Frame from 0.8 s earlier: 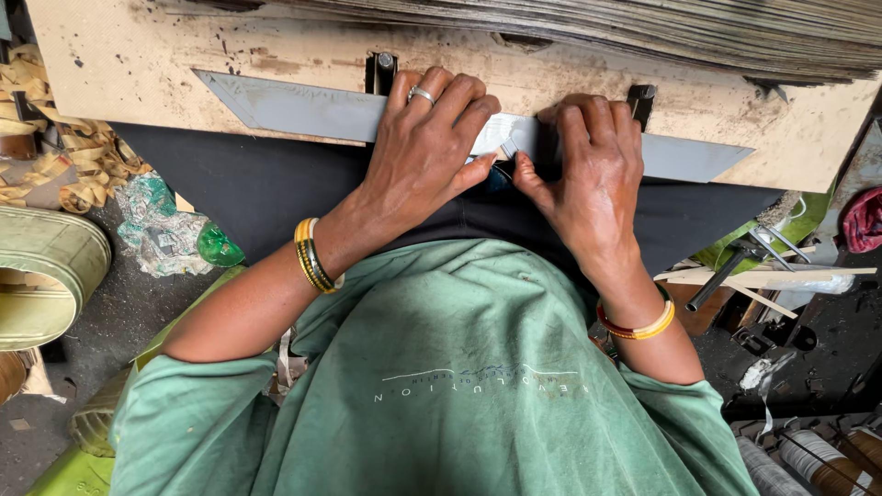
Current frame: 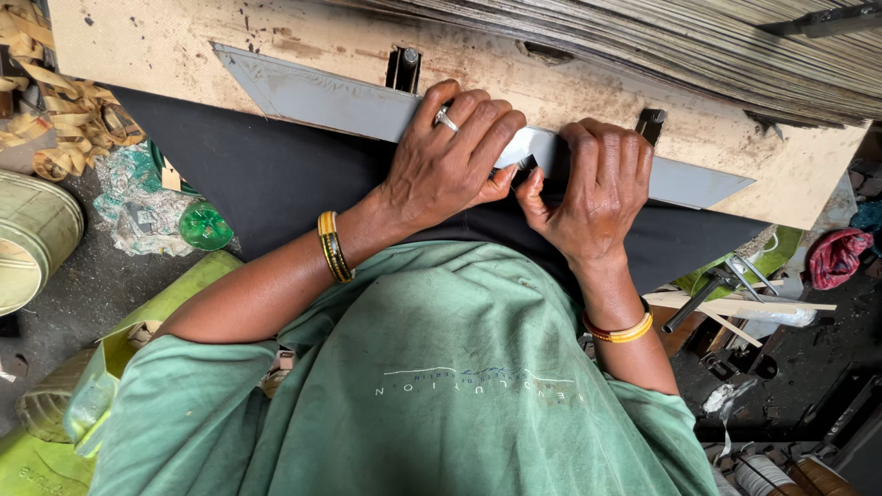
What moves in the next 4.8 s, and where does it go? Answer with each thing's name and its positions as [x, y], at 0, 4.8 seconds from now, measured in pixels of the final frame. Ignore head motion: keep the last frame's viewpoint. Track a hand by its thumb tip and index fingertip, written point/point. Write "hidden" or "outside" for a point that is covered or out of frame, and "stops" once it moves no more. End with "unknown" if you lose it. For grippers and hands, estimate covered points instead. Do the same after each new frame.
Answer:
right hand: [533, 158]/[570, 134] [622, 66]/[632, 84]

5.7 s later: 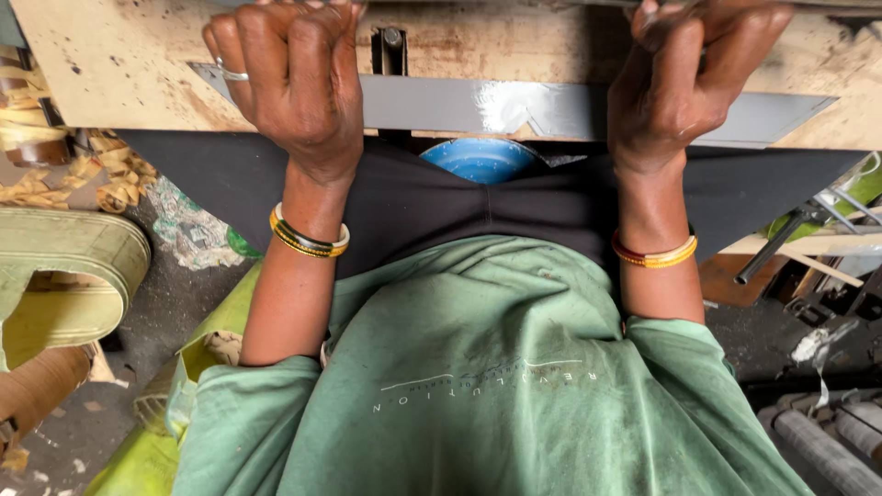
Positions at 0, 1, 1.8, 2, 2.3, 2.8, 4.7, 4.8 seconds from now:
pointed metal tool with black handle: hidden hidden hidden hidden [716, 169] [721, 107] hidden hidden
grey notched steel strip: hidden outside [519, 12] [512, 26] [505, 34] [505, 29] hidden hidden
left hand: outside/[338, 15] outside [489, 3]/outside [479, 15]/outside [482, 29]/outside [486, 28]/outside unknown
right hand: outside/[662, 42] outside/[651, 26] outside outside [698, 148]/[729, 137] [688, 101]/[704, 87] [706, 59]/[704, 58] [659, 91]/[664, 70]

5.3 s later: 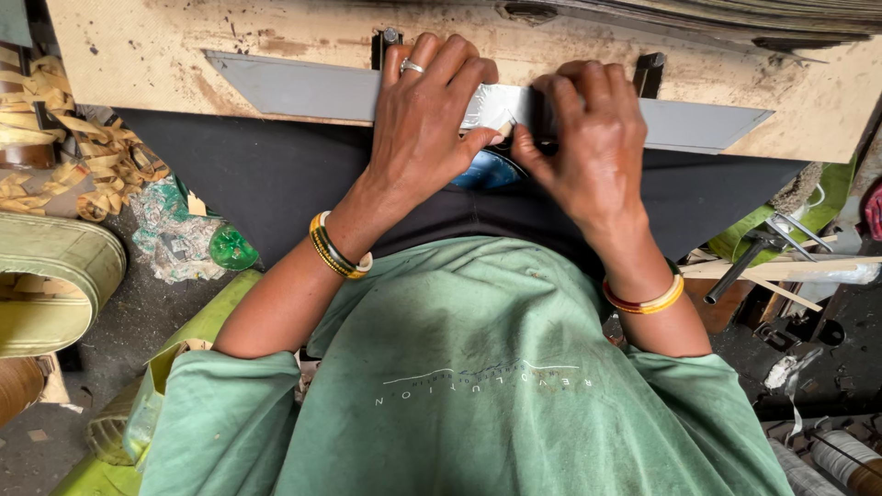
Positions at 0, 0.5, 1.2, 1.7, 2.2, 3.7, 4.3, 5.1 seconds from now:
grey notched steel strip: [496, 107] [502, 104] [551, 107] [542, 66] [564, 58] [530, 9] [506, 16] hidden
left hand: [498, 136]/[489, 81] [505, 135]/[490, 76] [463, 99]/[478, 85] [505, 70]/[533, 47] [537, 54]/[554, 38] [492, 6]/outside [388, 10]/[386, 25] [379, 16]/outside
right hand: [526, 127]/[549, 90] [526, 123]/[547, 81] [662, 128]/[679, 88] unknown

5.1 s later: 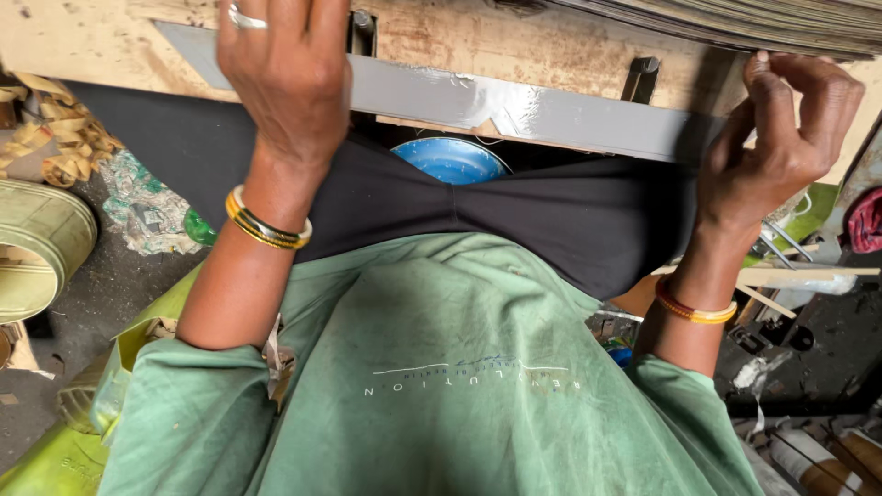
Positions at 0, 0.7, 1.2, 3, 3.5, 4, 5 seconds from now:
grey notched steel strip: [487, 103] [487, 99] [470, 96] [438, 13] outside outside [508, 7]
left hand: outside [482, 126]/[479, 70] [408, 106]/[426, 77] unknown
right hand: [766, 95]/[750, 62] [513, 120]/[557, 82] [530, 113]/[544, 108] [573, 69]/[567, 90] [564, 54]/[563, 61] [603, 13]/[609, 22] [582, 10]/[605, 34]

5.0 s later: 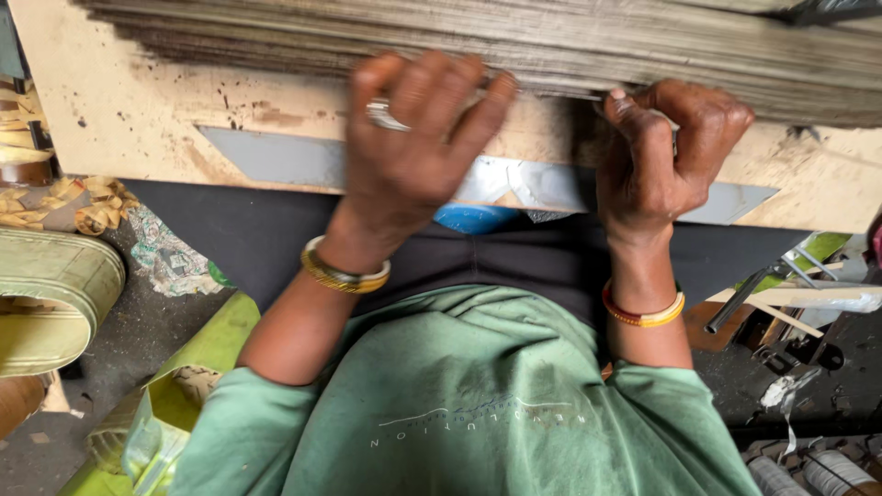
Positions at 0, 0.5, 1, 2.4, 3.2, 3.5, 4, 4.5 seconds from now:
pointed metal tool with black handle: [834, 11] [859, 15] [731, 224] [717, 198] hidden hidden hidden hidden
grey notched steel strip: [531, 92] [529, 99] [527, 100] [523, 95] [506, 84] [509, 82] [503, 84] hidden
left hand: [466, 103]/[478, 77] [498, 106]/[514, 99] [497, 95]/[506, 101] [491, 89]/[501, 93] [292, 70]/[291, 66] [291, 64]/[290, 82] [312, 70]/[311, 84] [496, 205]/[486, 134]
right hand: [601, 90]/[625, 113] [834, 61]/[859, 22] [726, 230]/[774, 230] [729, 203]/[758, 203] [748, 112]/[770, 111] [730, 114]/[726, 140] [739, 120]/[731, 137] [548, 189]/[575, 157]

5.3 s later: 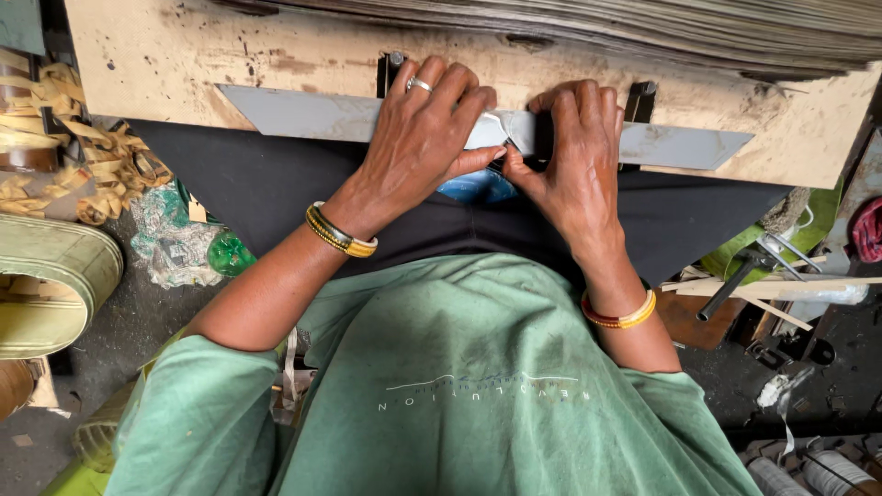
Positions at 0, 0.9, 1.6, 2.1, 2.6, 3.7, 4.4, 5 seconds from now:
grey notched steel strip: [499, 130] [510, 135] [537, 98] [577, 115] [561, 56] [548, 32] [542, 34] hidden
left hand: [502, 154]/[486, 95] [468, 136]/[486, 111] [494, 96]/[521, 75] [522, 118]/[558, 91] [537, 54]/[551, 36] [481, 26]/[504, 15] [374, 28]/[389, 27] [466, 142]/[476, 79]
right hand: [510, 152]/[539, 109] [532, 147]/[531, 111] unknown

